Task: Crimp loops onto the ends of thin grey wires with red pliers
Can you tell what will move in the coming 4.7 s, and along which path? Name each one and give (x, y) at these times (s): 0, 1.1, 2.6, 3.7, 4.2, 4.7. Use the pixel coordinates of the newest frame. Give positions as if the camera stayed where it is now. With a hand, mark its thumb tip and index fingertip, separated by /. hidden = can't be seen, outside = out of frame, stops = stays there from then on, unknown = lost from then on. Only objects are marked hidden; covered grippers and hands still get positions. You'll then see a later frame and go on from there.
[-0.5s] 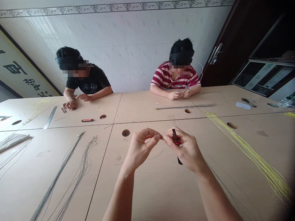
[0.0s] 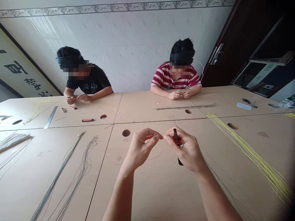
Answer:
red and black pliers: (177, 140) (185, 140) (177, 144) (185, 144) (187, 144) (178, 151)
thin grey wire: (163, 138) (172, 140) (150, 139) (175, 158) (177, 167) (156, 140)
left hand: (159, 135)/(161, 139) (169, 139)/(173, 147) (125, 138)/(122, 165) (177, 160)/(184, 192) (183, 187)/(180, 219) (129, 120)/(136, 112)
right hand: (165, 136)/(167, 143) (176, 127)/(176, 132) (168, 130)/(172, 138) (177, 128)/(177, 134) (178, 128)/(181, 133) (168, 136)/(167, 144)

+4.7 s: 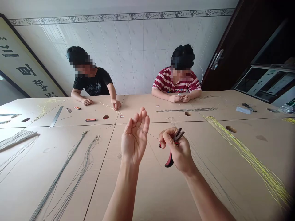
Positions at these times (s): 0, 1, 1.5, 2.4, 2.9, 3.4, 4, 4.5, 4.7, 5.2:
red and black pliers: (173, 146) (175, 141) (173, 141) (173, 139) (170, 139) (160, 150) (166, 147) stops
thin grey wire: (154, 136) (162, 134) (160, 132) (158, 133) (157, 134) (151, 131) (152, 137) (153, 139) stops
left hand: (131, 119)/(137, 111) (156, 129)/(160, 137) (159, 132)/(158, 136) (155, 131)/(153, 138) (157, 133)/(154, 139) (150, 129)/(148, 134) (149, 139)/(149, 141) (149, 140)/(150, 142) stops
right hand: (165, 133)/(164, 140) (165, 134)/(165, 137) (164, 134)/(164, 137) (163, 133)/(162, 132) (159, 135)/(160, 138) (160, 143)/(158, 143) (167, 154)/(158, 144) (167, 154)/(158, 146) stops

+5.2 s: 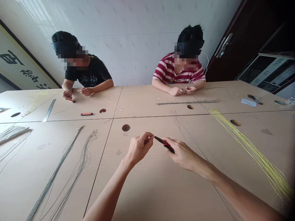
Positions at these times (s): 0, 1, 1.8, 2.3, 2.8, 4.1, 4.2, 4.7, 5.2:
red and black pliers: (166, 145) (168, 146) (165, 150) (166, 153) (166, 155) (170, 155) (171, 155) (171, 153) (170, 152)
thin grey wire: (153, 136) (151, 137) (149, 144) (150, 146) (151, 148) (149, 144) (147, 144) (156, 145) (154, 143)
left hand: (151, 138)/(152, 140) (142, 135)/(142, 139) (147, 127)/(145, 131) (150, 129)/(147, 133) (151, 131)/(149, 135) (139, 126)/(138, 127) (136, 125)/(133, 128) (155, 148)/(155, 144) (152, 144)/(150, 148)
right hand: (169, 150)/(160, 145) (171, 150)/(166, 151) (171, 155)/(166, 156) (172, 157)/(167, 159) (173, 160)/(169, 161) (174, 167)/(164, 162) (175, 167)/(164, 163) (177, 166)/(164, 161) (169, 164)/(160, 158)

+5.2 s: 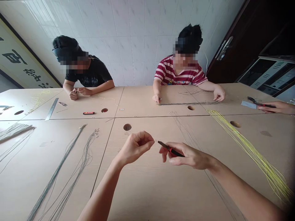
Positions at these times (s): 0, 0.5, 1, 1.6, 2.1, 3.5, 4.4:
red and black pliers: (171, 150) (171, 142) (170, 139) (170, 142) (176, 141) (187, 132) (180, 137)
thin grey wire: (155, 141) (157, 142) (158, 143) (157, 142) (145, 135) (158, 131) (162, 135)
left hand: (153, 142)/(151, 146) (157, 142)/(153, 145) (157, 144)/(154, 147) (156, 142)/(153, 145) (126, 123)/(127, 127) (67, 125)/(77, 114) (158, 135)/(161, 140)
right hand: (170, 162)/(161, 156) (160, 143)/(159, 137) (161, 140)/(159, 134) (160, 142)/(158, 135) (166, 141)/(164, 132) (175, 132)/(176, 122) (167, 136)/(167, 126)

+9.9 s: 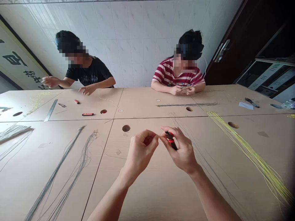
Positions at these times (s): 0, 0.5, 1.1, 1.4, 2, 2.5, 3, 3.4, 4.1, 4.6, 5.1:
red and black pliers: (171, 141) (170, 141) (175, 137) (175, 136) (171, 139) (178, 138) (181, 137) (181, 140) (185, 142) (190, 138) (184, 140)
thin grey wire: (159, 136) (158, 136) (161, 135) (161, 136) (160, 136) (162, 135) (163, 138) (158, 129) (160, 132) (166, 137) (162, 127)
left hand: (157, 137)/(158, 142) (157, 136)/(158, 144) (160, 136)/(162, 139) (159, 136)/(159, 141) (158, 135)/(158, 140) (159, 138)/(160, 142) (161, 147)/(157, 160) (124, 114)/(140, 121) (142, 113)/(157, 113) (172, 141)/(180, 165) (127, 119)/(135, 128)
right hand: (162, 137)/(160, 129) (162, 137)/(159, 130) (164, 137)/(163, 128) (164, 137)/(164, 126) (162, 137)/(163, 141) (166, 136)/(168, 141) (171, 133)/(172, 139) (171, 135)/(172, 140) (175, 136)/(175, 139) (179, 133)/(179, 135) (175, 134)/(175, 137)

